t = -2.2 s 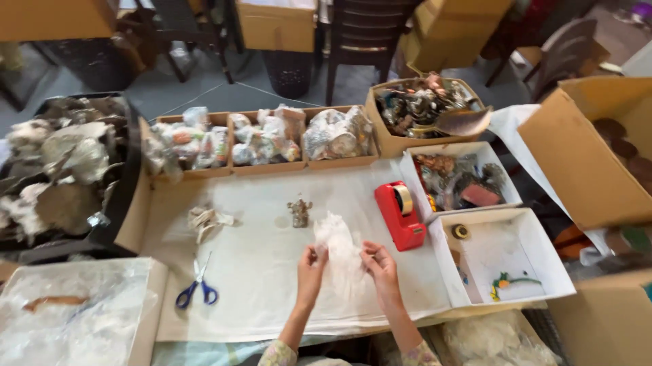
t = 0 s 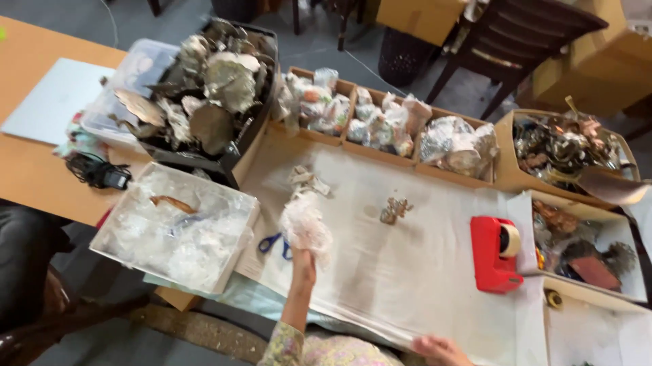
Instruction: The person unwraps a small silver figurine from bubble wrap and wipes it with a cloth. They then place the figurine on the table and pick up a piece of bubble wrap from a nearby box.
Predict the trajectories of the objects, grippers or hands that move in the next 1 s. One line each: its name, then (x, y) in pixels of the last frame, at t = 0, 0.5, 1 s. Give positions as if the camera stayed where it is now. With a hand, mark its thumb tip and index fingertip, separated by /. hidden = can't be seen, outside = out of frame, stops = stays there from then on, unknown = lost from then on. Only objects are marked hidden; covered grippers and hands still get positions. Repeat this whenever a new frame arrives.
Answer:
crumpled pinkish-white bubble wrap: (305, 226) (374, 238) (379, 244)
left hand: (302, 228)/(303, 217) (366, 248)/(363, 236) (354, 231)/(349, 227)
right hand: (424, 339)/(413, 341) (379, 247)/(376, 241) (402, 248)/(393, 237)

